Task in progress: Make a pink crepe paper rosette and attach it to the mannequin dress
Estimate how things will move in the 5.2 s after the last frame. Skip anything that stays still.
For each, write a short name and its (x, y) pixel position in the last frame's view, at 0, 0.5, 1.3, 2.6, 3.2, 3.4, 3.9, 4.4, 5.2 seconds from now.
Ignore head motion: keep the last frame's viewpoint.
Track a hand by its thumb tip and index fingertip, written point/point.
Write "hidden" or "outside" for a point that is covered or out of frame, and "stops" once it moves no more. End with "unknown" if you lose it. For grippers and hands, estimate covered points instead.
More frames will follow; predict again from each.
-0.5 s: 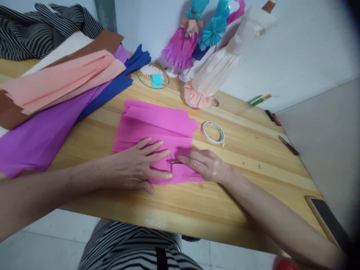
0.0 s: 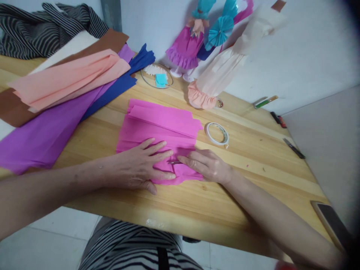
blue thread snips: (176, 162) (176, 163) (173, 164) (171, 166) (173, 162) (175, 161) (176, 156) (173, 160) (166, 161)
left hand: (155, 189)/(171, 176) (156, 191)/(169, 176) (156, 189)/(171, 175) (135, 172)/(137, 176) (147, 172)/(145, 165) (151, 169)/(150, 161) (155, 171)/(162, 165) (152, 175)/(160, 166) (152, 174)/(161, 166)
right hand: (190, 165)/(178, 158) (189, 165)/(177, 160) (184, 169)/(172, 159) (184, 166)/(172, 160) (184, 165)/(173, 156) (188, 163)/(175, 155) (191, 162)/(179, 156) (188, 164)/(174, 158) (180, 164)/(167, 160)

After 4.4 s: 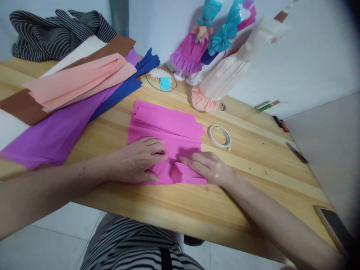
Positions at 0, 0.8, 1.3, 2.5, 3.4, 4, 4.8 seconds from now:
blue thread snips: (178, 160) (171, 162) (168, 162) (165, 164) (163, 164) stops
left hand: (157, 175)/(165, 166) (157, 174)/(166, 166) (157, 176)/(166, 166) (157, 178)/(164, 165) (157, 177)/(163, 165) (163, 182)/(175, 148) (162, 179)/(174, 149)
right hand: (192, 164)/(179, 159) (184, 165)/(172, 160) (183, 164)/(169, 160) (179, 165)/(167, 163) (177, 166)/(164, 161) (172, 167)/(161, 161) (172, 168)/(161, 165)

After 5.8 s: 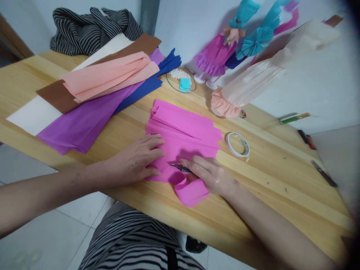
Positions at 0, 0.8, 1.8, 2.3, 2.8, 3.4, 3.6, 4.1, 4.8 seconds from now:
blue thread snips: (181, 167) (173, 165) (171, 165) (169, 165) (168, 165) (163, 164) (162, 164) (160, 165) (156, 167)
left hand: (158, 171)/(162, 161) (159, 172)/(160, 164) (160, 171)/(162, 163) (159, 169)/(161, 163) (159, 172)/(162, 161) (159, 176)/(161, 161) (160, 178)/(162, 161) (159, 176)/(169, 144) (158, 170)/(175, 137)
right hand: (187, 170)/(180, 161) (183, 168)/(173, 162) (176, 168)/(169, 161) (175, 167)/(169, 163) (172, 168)/(166, 161) (171, 164)/(163, 162) (169, 164)/(165, 166) (167, 165)/(165, 168) (158, 166)/(158, 169)

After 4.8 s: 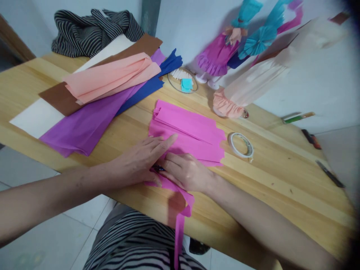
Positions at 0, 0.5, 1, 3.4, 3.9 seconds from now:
pink crepe paper sheet: (186, 135) (187, 133) (193, 134) (133, 65) (147, 73)
pink crepe paper strip: (187, 205) (188, 205) (187, 229) (229, 227) (227, 227)
blue thread snips: (159, 169) (165, 168) (190, 194) (223, 184) (223, 186)
left hand: (161, 172)/(179, 139) (162, 182)/(179, 138) (161, 184)/(175, 145) (132, 74)/(118, 67) (146, 96)/(150, 96)
right hand: (162, 169)/(161, 171) (171, 173)/(167, 170) (186, 201)/(188, 200) (219, 197)/(218, 190) (213, 197)/(216, 191)

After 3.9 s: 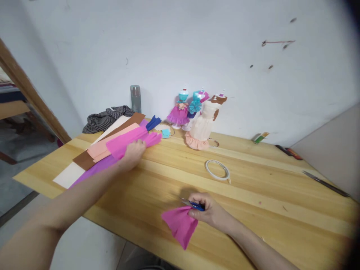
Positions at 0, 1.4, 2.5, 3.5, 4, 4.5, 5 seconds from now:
pink crepe paper sheet: (133, 141) (144, 135) (145, 147) stops
long dark blue crepe paper sheet: (153, 123) (153, 123) (148, 116) (89, 85) (94, 158) (98, 159) (98, 157)
left hand: (138, 148)/(142, 147) (137, 144)/(138, 133) (151, 112)/(148, 112) (107, 76)/(102, 77) (144, 141)/(138, 136) (150, 135)/(142, 128) (141, 132)/(143, 125)

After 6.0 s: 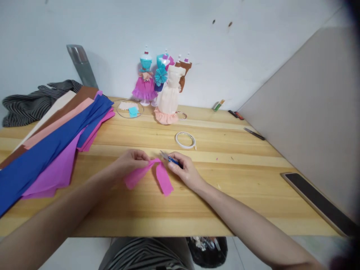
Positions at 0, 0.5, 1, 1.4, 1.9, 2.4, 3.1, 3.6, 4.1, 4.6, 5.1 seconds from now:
pink crepe paper strip: (152, 167) (146, 163) (161, 170) (158, 168) (156, 169) (154, 169) (141, 188) (146, 173) (151, 151) (151, 160) (157, 126)
blue thread snips: (172, 160) (163, 158) (164, 160) (170, 155) (178, 149) stops
left hand: (154, 166)/(150, 165) (149, 157)/(148, 153) (134, 146)/(140, 149) (148, 171)/(158, 173) (153, 172)/(151, 176) (144, 156)/(144, 160) (157, 164)/(151, 162) (151, 174)/(149, 173) (159, 169)/(163, 164) (161, 169)/(161, 170) (167, 118)/(162, 125)
right hand: (166, 162)/(165, 162) (167, 165)/(162, 152) (164, 165)/(163, 153) (162, 168)/(161, 160) (164, 167)/(158, 162) (162, 173)/(154, 167) (155, 167)/(153, 153) (167, 156)/(166, 150) (164, 161)/(165, 157) (163, 163)/(160, 154) (164, 117)/(168, 125)

